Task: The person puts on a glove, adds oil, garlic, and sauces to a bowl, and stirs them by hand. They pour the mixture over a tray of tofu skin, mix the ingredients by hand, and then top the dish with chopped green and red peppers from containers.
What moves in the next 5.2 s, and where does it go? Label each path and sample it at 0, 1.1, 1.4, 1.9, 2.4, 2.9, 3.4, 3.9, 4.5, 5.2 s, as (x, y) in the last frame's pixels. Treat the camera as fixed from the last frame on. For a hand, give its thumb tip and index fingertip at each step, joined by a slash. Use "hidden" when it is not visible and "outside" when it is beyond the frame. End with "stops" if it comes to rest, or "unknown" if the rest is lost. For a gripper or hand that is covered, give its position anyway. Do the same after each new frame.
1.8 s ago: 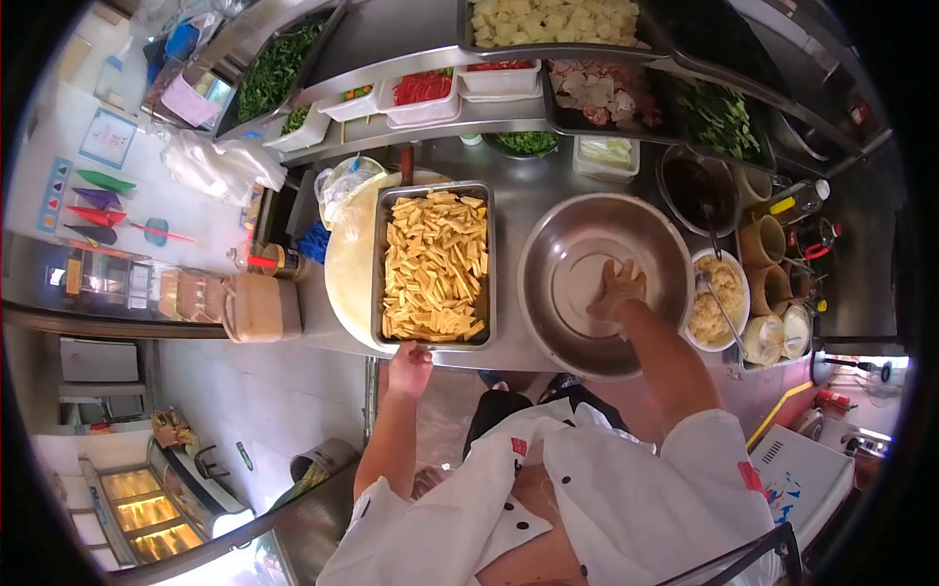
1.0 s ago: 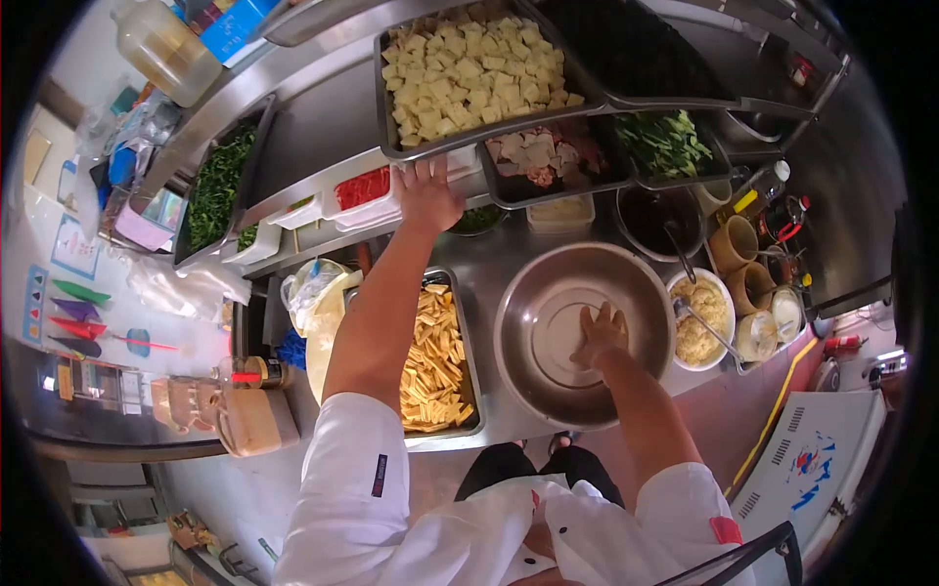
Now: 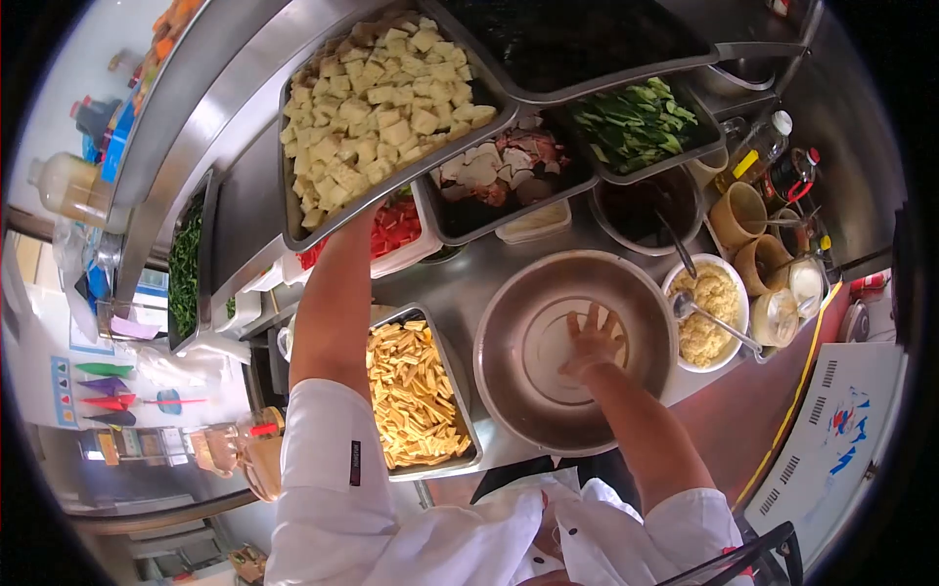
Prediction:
handful of chopped green peppers: hidden (376, 397) (393, 410) (402, 397) stops
left hand: (384, 168)/(371, 157) (345, 399)/(356, 381) (374, 422)/(376, 406) (382, 391)/(383, 378) (376, 422)/(365, 405) (386, 422)/(381, 404) (372, 404)/(369, 393) (378, 436)/(377, 423) (365, 380)/(370, 368) (406, 229)/(389, 213)
right hand: (565, 369)/(576, 314) (548, 371)/(559, 312) (543, 372)/(560, 313) (552, 368)/(566, 311) unknown

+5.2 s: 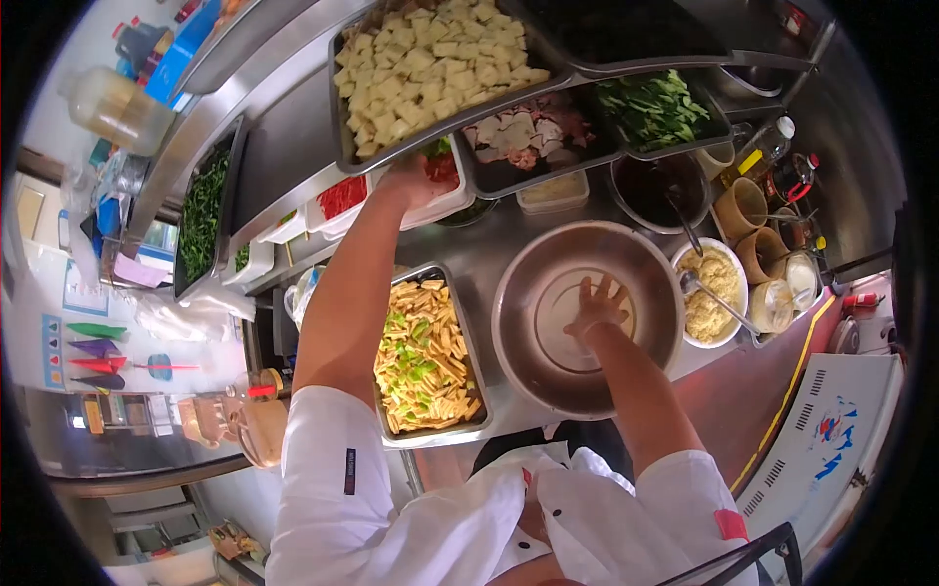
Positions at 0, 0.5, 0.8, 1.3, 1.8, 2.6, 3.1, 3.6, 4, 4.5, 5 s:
metal tray of tofu skin: (425, 353) (425, 353) (425, 353) (425, 353) (425, 353) (425, 353) (425, 353) (412, 363) (365, 380) (277, 294) (260, 188)
handful of chopped green peppers: (412, 360) (412, 360) (412, 360) (412, 360) (412, 360) (412, 360) (412, 360) (412, 360) (354, 375) (257, 299) (243, 185)
handful of chopped red peppers: (433, 170) (392, 192) (380, 323) (394, 357) (401, 346) (404, 346) (404, 346) (404, 346) (343, 346) (253, 272) (251, 166)
left hand: (441, 182)/(424, 168) (399, 176)/(397, 175) (366, 303)/(377, 303) (375, 364)/(371, 347) (385, 373)/(387, 362) (372, 447)/(375, 447) (383, 449)/(387, 446) (396, 439)/(400, 442) (340, 469)/(350, 459) (269, 425)/(277, 428) (244, 271)/(251, 273)
right hand: (571, 329)/(592, 277) (571, 331)/(589, 279) (568, 334)/(585, 281) (566, 334)/(579, 278) (564, 335)/(583, 281) (565, 331)/(581, 278) (567, 336)/(582, 279) (569, 334)/(588, 280) (568, 339)/(589, 282) (595, 348)/(602, 306) (597, 359)/(609, 308)

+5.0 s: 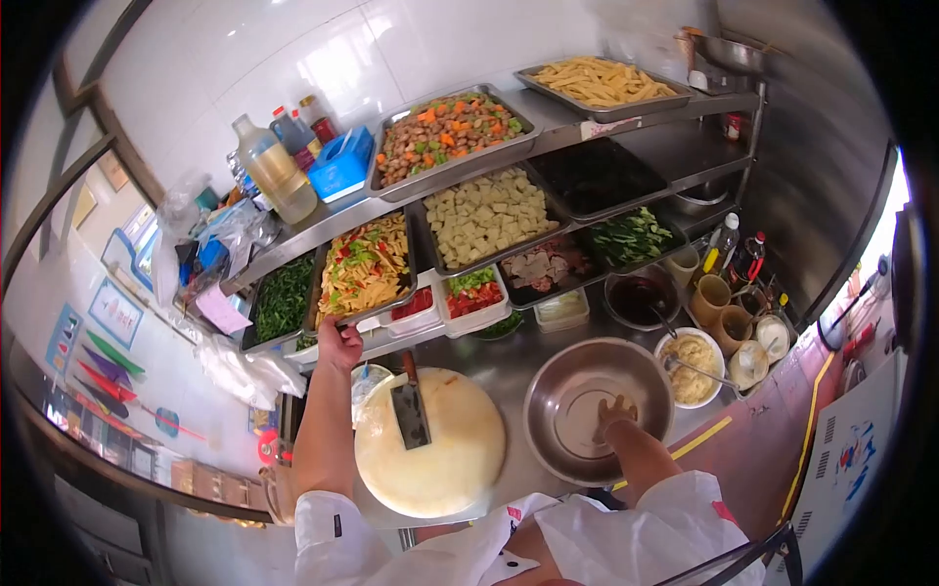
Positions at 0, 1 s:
metal tray of tofu skin: (362, 268) (376, 254)
handful of chopped green peppers: (354, 261) (372, 244)
handful of chopped red peppers: (361, 252) (376, 237)
left hand: (339, 313)/(344, 315) (560, 444)/(553, 430)
right hand: (598, 440)/(605, 399) (581, 408)/(596, 371)

